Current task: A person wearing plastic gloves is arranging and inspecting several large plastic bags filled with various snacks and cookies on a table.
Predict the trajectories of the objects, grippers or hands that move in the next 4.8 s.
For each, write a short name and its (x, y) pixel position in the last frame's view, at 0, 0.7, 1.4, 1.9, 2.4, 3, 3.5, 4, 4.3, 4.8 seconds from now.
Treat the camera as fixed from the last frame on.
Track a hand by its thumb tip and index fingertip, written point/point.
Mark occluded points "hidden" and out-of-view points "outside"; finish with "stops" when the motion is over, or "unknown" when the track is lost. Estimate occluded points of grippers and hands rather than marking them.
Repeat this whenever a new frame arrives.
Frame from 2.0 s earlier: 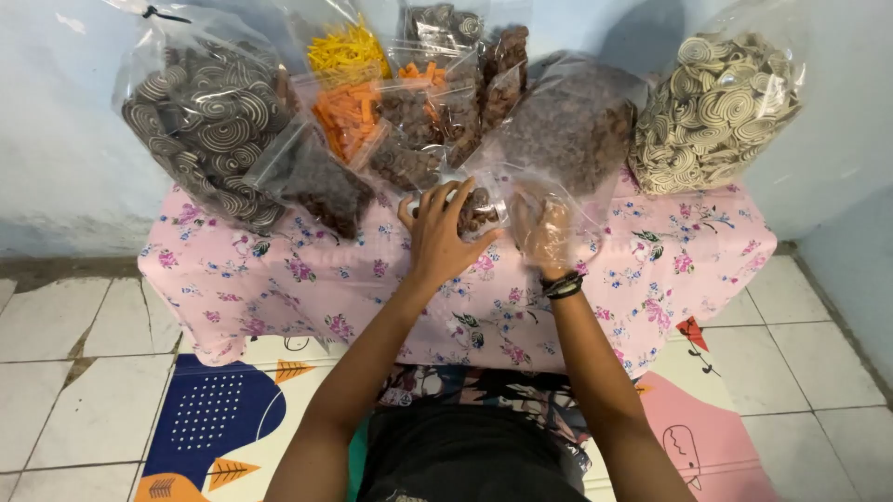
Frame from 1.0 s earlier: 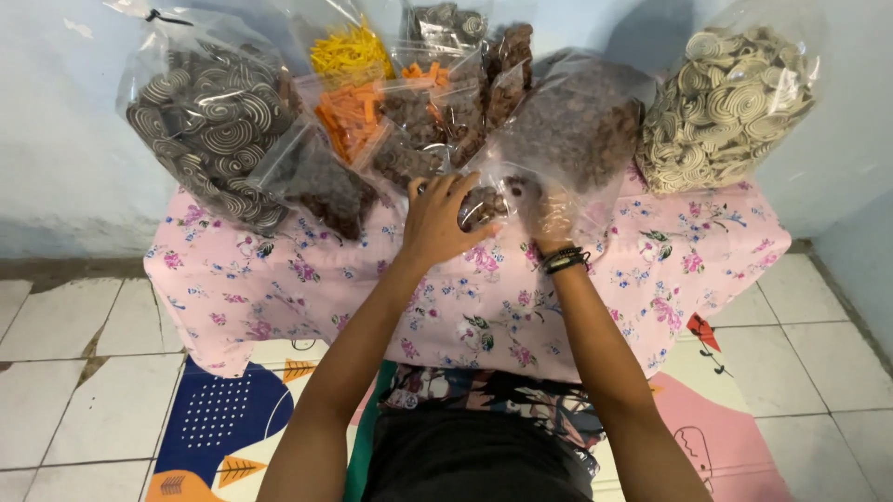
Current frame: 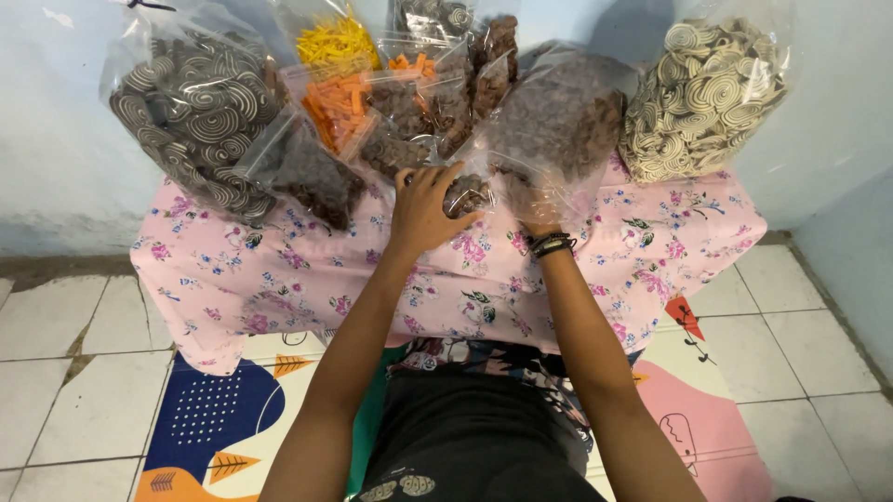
right hand: (501, 165)/(526, 167) (482, 179)/(494, 169) (487, 189)/(493, 182) (495, 173)/(518, 168) (510, 167)/(528, 168) (490, 160)/(514, 160) (498, 171)/(502, 170) (499, 168)/(503, 164) (498, 171)/(502, 164) (492, 171)/(510, 171)

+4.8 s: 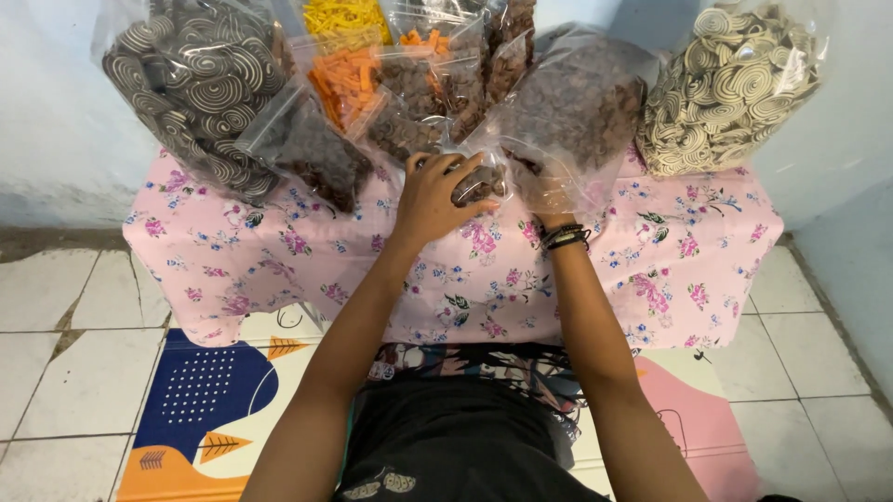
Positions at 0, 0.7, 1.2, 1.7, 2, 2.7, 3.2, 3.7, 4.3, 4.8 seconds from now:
left hand: (496, 208)/(481, 156) (501, 226)/(482, 144) (499, 218)/(489, 156) (500, 211)/(486, 152) (496, 213)/(485, 154) (494, 207)/(482, 152) stops
right hand: (500, 158)/(519, 158) (509, 154)/(519, 150) (530, 148)/(567, 146) (502, 156)/(519, 159) (515, 159)/(554, 160) (501, 162)/(513, 163) (505, 160)/(509, 161) (505, 162)/(538, 153) (493, 152)/(511, 162) (504, 142)/(540, 140)

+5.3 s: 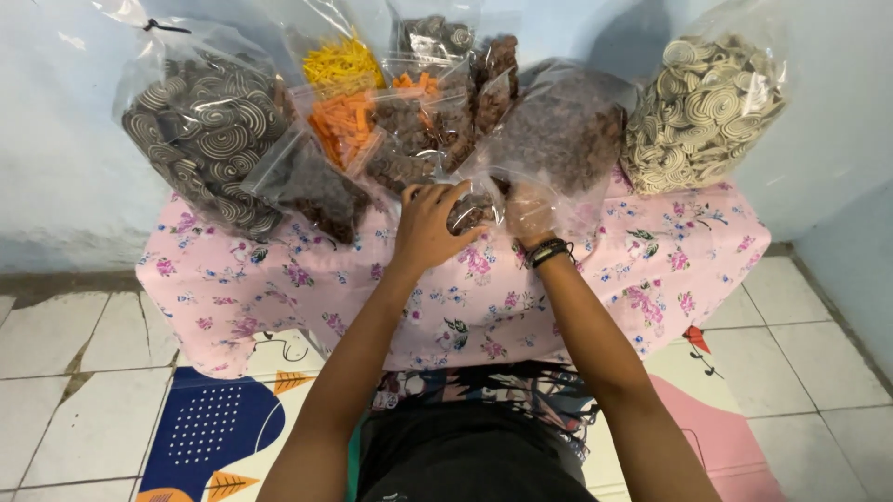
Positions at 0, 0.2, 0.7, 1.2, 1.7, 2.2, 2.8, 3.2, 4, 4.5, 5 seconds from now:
right hand: (513, 158)/(525, 163) (503, 148)/(513, 152) (495, 180)/(500, 183) (501, 200)/(514, 201) (497, 195)/(512, 194) (533, 173)/(538, 178) (501, 193)/(502, 189) (500, 178)/(503, 170) (497, 182)/(490, 162) (497, 168)/(488, 170) (490, 177)/(490, 184)

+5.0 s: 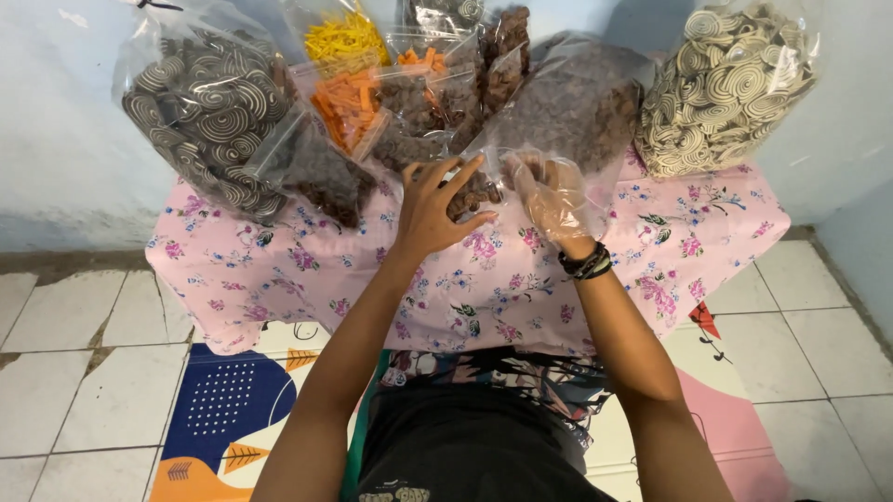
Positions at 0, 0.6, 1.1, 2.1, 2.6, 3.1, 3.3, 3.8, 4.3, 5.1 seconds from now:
left hand: (494, 217)/(481, 158) (497, 216)/(482, 159) (492, 207)/(474, 150) (483, 225)/(490, 179) (484, 219)/(482, 168) (483, 221)/(480, 169) (481, 224)/(477, 165) (486, 222)/(486, 168) (493, 220)/(488, 163) (485, 221)/(480, 161)
right hand: (501, 164)/(501, 172) (504, 172)/(503, 172) (531, 185)/(522, 196) (537, 161)/(545, 155) (498, 175)/(507, 167) (501, 185)/(494, 166) (494, 180)/(485, 157) (486, 197)/(475, 181) (493, 200)/(478, 179) (488, 188)/(480, 169)

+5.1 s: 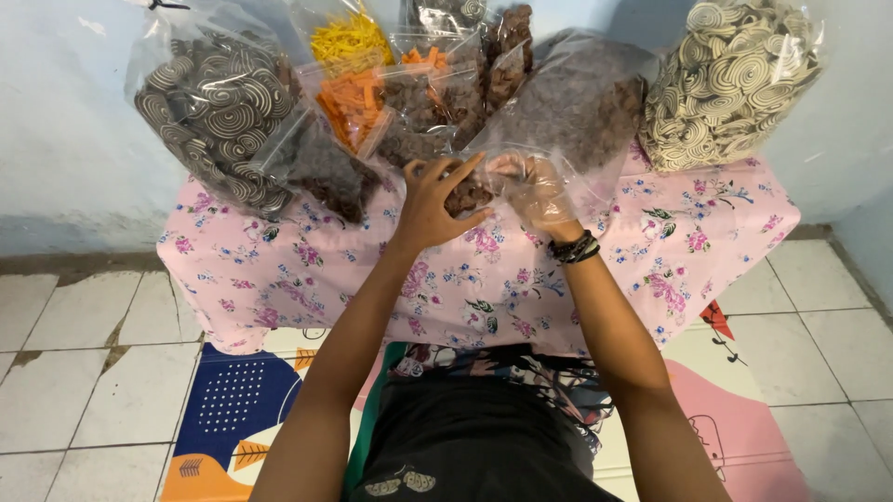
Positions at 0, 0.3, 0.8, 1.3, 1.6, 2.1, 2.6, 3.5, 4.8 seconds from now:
left hand: (487, 215)/(481, 155) (490, 209)/(479, 147) (484, 203)/(464, 140) (485, 204)/(465, 143) (491, 212)/(471, 146) (496, 218)/(485, 159) (492, 212)/(479, 158) (491, 215)/(480, 159) (494, 206)/(474, 153)
right hand: (489, 182)/(481, 163) (489, 162)/(492, 160) (481, 145)/(476, 151) (505, 154)/(501, 163) (515, 187)/(516, 181) (531, 141)/(539, 135) (500, 171)/(507, 162) stops

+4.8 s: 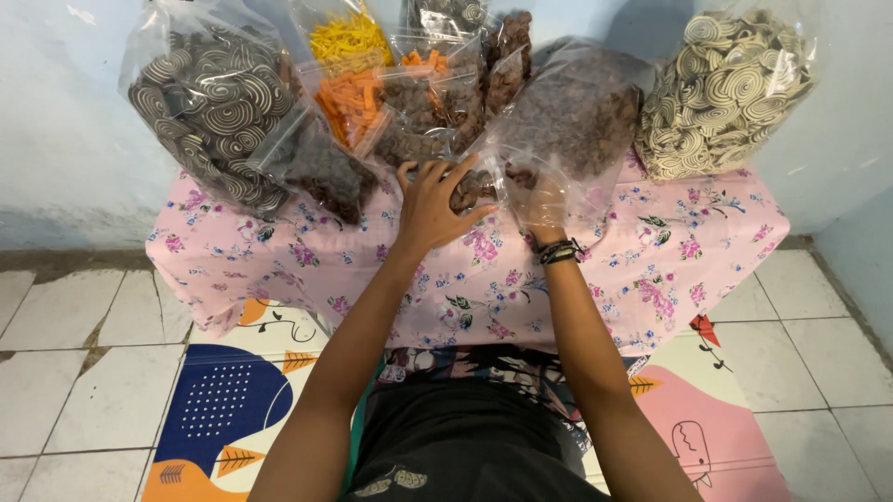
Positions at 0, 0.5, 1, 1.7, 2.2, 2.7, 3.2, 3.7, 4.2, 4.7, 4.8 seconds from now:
right hand: (499, 179)/(506, 168) (490, 167)/(510, 173) (489, 180)/(490, 166) (500, 176)/(499, 160) (500, 185)/(508, 163) (510, 175)/(522, 169) (496, 151)/(507, 144) (497, 150)/(506, 141) (498, 150)/(505, 139) stops

